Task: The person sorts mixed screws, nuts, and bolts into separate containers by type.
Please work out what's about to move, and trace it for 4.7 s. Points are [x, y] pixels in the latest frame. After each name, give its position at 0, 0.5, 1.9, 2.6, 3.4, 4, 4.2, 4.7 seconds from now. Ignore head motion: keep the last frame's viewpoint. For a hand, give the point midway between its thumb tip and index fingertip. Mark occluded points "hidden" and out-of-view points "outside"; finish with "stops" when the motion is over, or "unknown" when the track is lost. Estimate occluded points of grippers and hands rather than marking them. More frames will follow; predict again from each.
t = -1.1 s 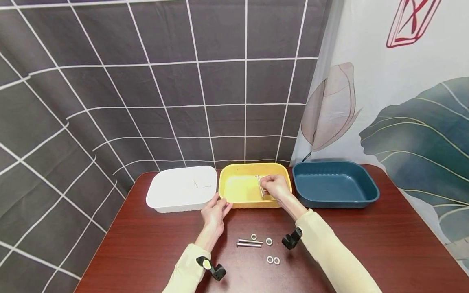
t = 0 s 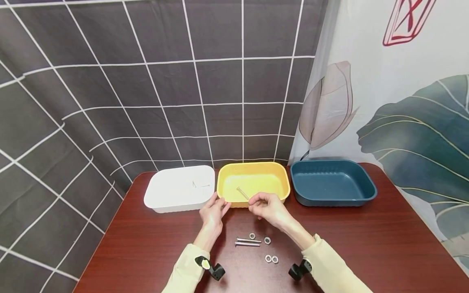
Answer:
long silver bolt: [248, 240] [248, 240] [244, 240] [243, 239] [242, 239] [247, 235] [251, 227] [258, 207]
right hand: [253, 209] [252, 230] [250, 247] [248, 250] [249, 250] [252, 239] [256, 230] [261, 208]

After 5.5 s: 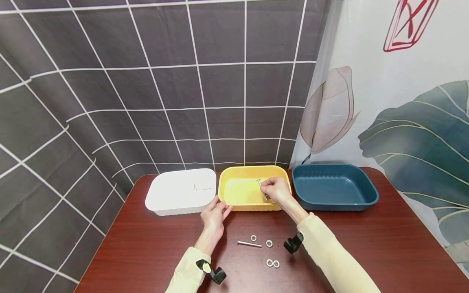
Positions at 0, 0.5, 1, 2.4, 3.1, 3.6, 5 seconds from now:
long silver bolt: [262, 190] [262, 193] [274, 186] stops
right hand: [265, 190] [270, 187] [267, 192] [255, 236] [253, 241] [250, 244] [251, 251]

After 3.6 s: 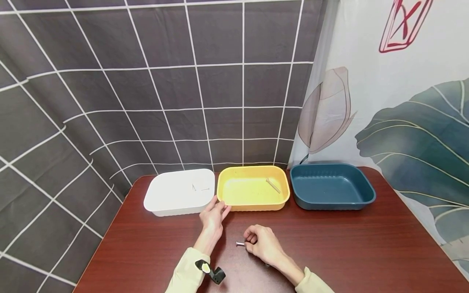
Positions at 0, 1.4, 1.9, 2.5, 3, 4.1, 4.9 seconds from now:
long silver bolt: [245, 244] [245, 248] [248, 237] [260, 203] [259, 191] [250, 198] [250, 198]
right hand: [249, 244] [250, 250] [253, 240] [262, 203] [261, 191] [271, 182] [300, 186]

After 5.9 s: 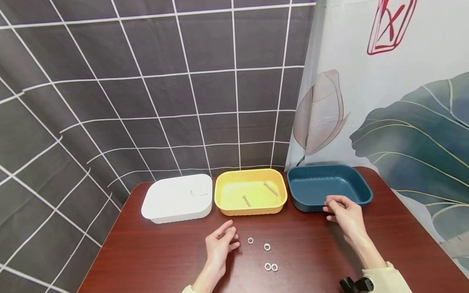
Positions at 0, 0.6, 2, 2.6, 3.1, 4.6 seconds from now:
left hand: [236, 227] [237, 231] [248, 239] [248, 237] [249, 237] [256, 243]
right hand: [330, 199] [371, 202] [374, 198] stops

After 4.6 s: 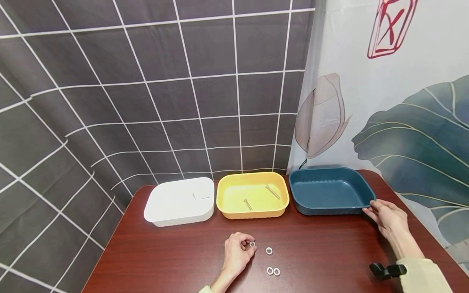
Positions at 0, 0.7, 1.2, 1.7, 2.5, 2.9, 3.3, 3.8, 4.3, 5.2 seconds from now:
silver hex nut: [252, 244] [254, 237] [268, 209] [292, 195] hidden hidden [297, 199] stops
left hand: [258, 246] [260, 239] [277, 210] [300, 194] [319, 190] [298, 195] [280, 212] [269, 227] [269, 238] [274, 248]

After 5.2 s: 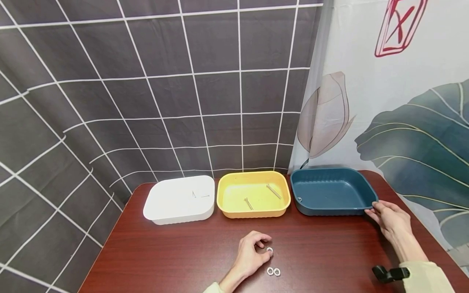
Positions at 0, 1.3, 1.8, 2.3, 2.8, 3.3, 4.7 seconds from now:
silver hex nut: [270, 250] [269, 250] [270, 246] [274, 232] [288, 214] [301, 205] [301, 201]
left hand: [275, 248] [273, 252] [274, 247] [279, 233] [293, 216] [306, 205] [311, 196]

